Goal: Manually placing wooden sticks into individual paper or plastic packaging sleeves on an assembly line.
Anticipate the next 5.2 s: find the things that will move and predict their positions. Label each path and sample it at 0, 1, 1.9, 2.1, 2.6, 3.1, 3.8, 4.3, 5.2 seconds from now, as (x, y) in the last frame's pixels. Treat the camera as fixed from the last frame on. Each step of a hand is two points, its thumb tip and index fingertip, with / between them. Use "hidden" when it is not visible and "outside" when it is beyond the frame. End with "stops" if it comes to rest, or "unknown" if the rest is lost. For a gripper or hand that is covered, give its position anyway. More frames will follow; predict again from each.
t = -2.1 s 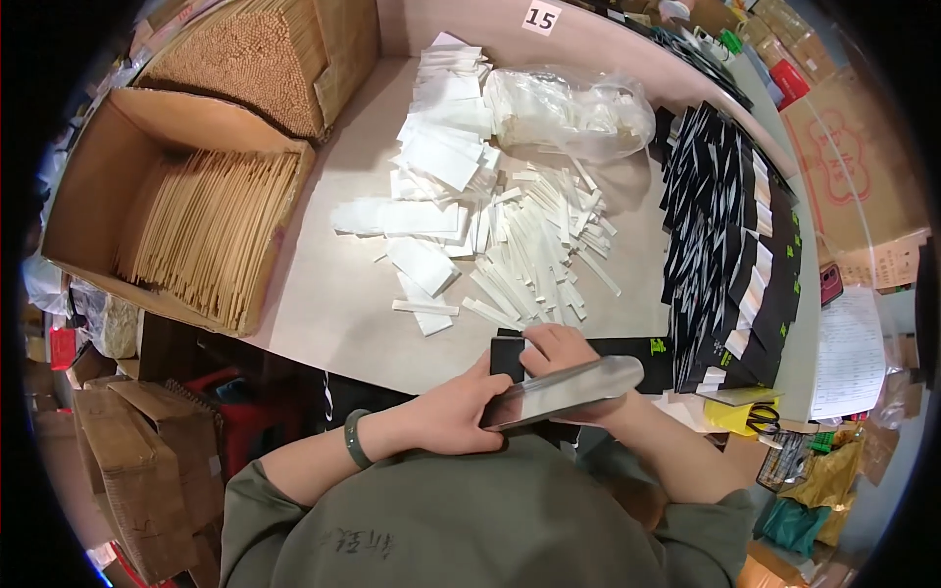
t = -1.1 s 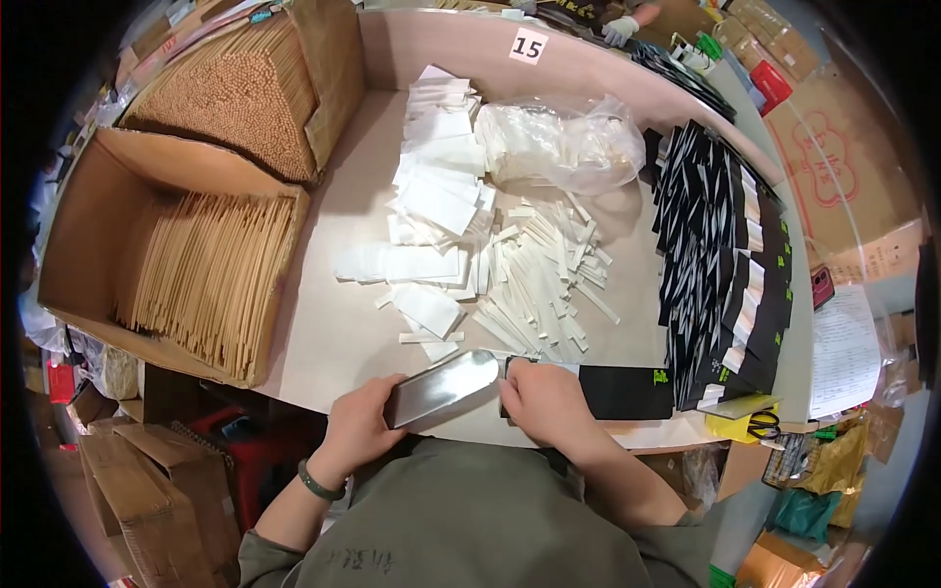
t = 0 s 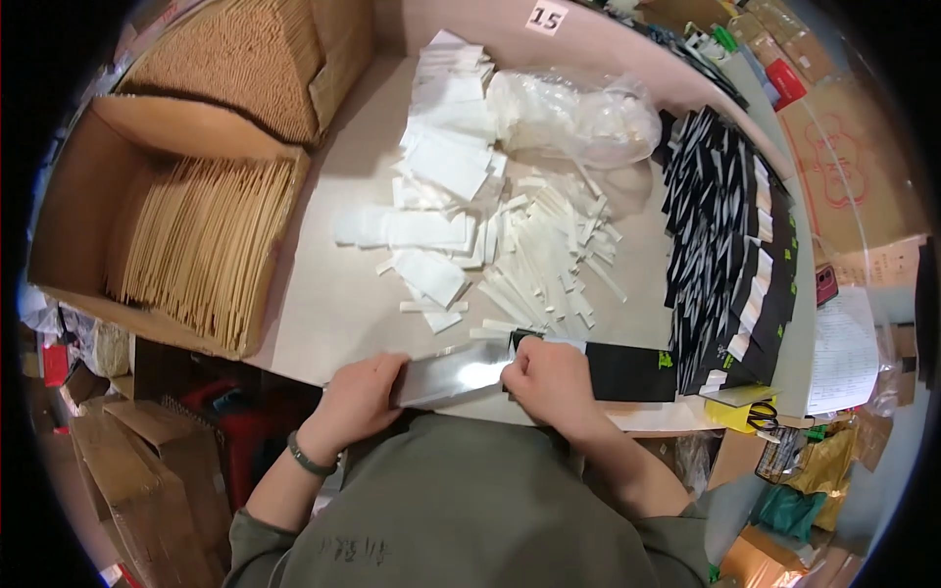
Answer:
shiny metal scoop: (459, 373) (408, 375) (408, 375) (408, 375) (408, 375) (442, 367) (487, 340) (427, 380) (385, 381)
black paper sleeve with green logo: (595, 370) (567, 375) (567, 375) (567, 375) (566, 373) (584, 384) hidden hidden hidden
black paper sleeve with green logo: hidden hidden hidden hidden hidden hidden (598, 369) (564, 365) (561, 369)
pair of wooden chopsticks: hidden hidden (436, 344) (407, 350) (443, 358) hidden hidden hidden hidden
folded white napkin: hidden (433, 276) (413, 359) (413, 359) (437, 363) hidden hidden hidden hidden
left hand: (399, 402)/(402, 363) (240, 286)/(239, 280) (355, 385)/(371, 382) (335, 381)/(341, 381) (439, 364)/(434, 356) (397, 372)/(394, 323) (443, 396)/(435, 367) (425, 403)/(429, 351) (235, 282)/(231, 276)
right hand: (508, 365)/(523, 369) (457, 278)/(463, 278) (460, 295)/(453, 302) (447, 329)/(447, 320) (459, 396)/(471, 374) (459, 381)/(456, 369) (513, 376)/(536, 366) (448, 361)/(460, 360) (437, 296)/(446, 289)

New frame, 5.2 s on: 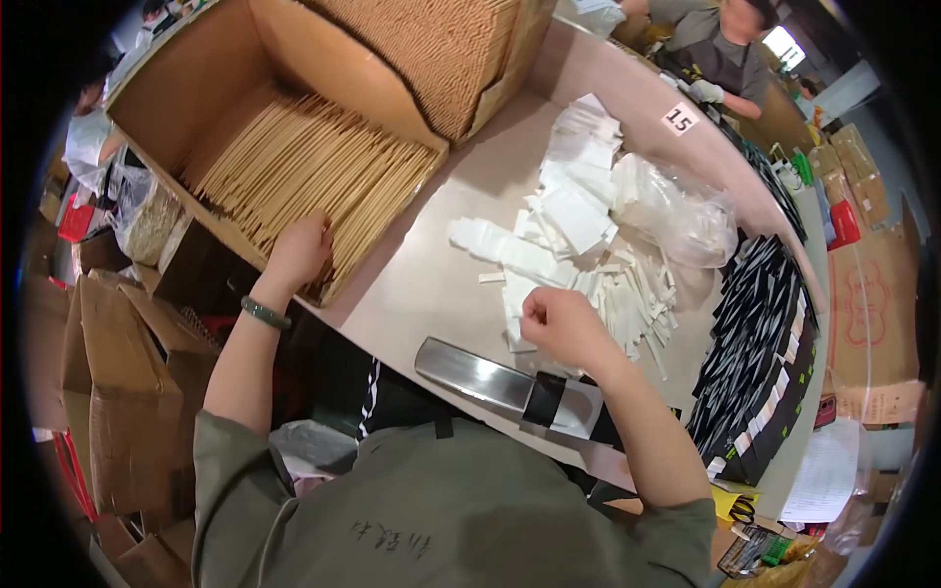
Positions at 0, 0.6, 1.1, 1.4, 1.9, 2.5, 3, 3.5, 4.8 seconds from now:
shiny metal scoop: (503, 387) (503, 387) (503, 387) (503, 387) (519, 393) (619, 459) (530, 405) (514, 384) (514, 384)
black paper sleeve with green logo: (606, 420) (606, 420) (608, 421) (610, 425) (619, 438) hidden hidden hidden hidden
black paper sleeve with green logo: hidden hidden hidden hidden hidden (639, 431) (620, 430) (607, 425) (611, 431)
pair of wooden chopsticks: hidden (432, 255) (455, 348) (506, 381) hidden hidden hidden hidden hidden
folded white napkin: (520, 307) (521, 319) (478, 373) (502, 385) hidden hidden hidden hidden hidden
left hand: (325, 235)/(322, 227) (399, 312)/(400, 302) (399, 347)/(396, 347) (504, 390)/(503, 379) (462, 396)/(495, 351) (538, 467)/(559, 444) (449, 412)/(480, 373) (357, 242)/(347, 225) (372, 357)/(376, 353)
right hand: (526, 327)/(534, 323) (536, 330)/(541, 330) (493, 401)/(509, 392) (513, 422)/(529, 399) (520, 421)/(515, 395) (567, 434)/(584, 409) (545, 405)/(554, 410) (616, 353)/(622, 354) (522, 411)/(543, 395)

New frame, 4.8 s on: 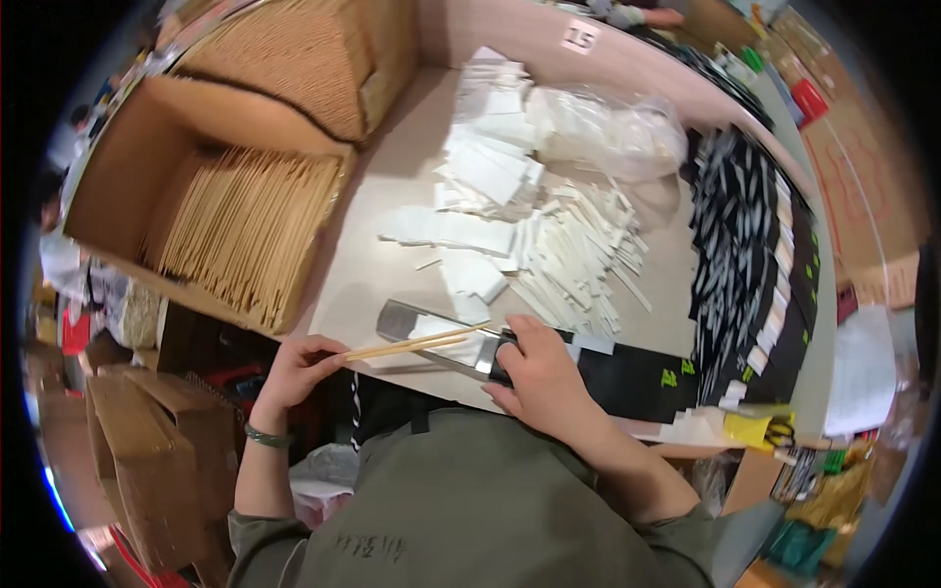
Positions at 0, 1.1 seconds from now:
left hand: (341, 360)/(345, 356) (467, 356)/(457, 297)

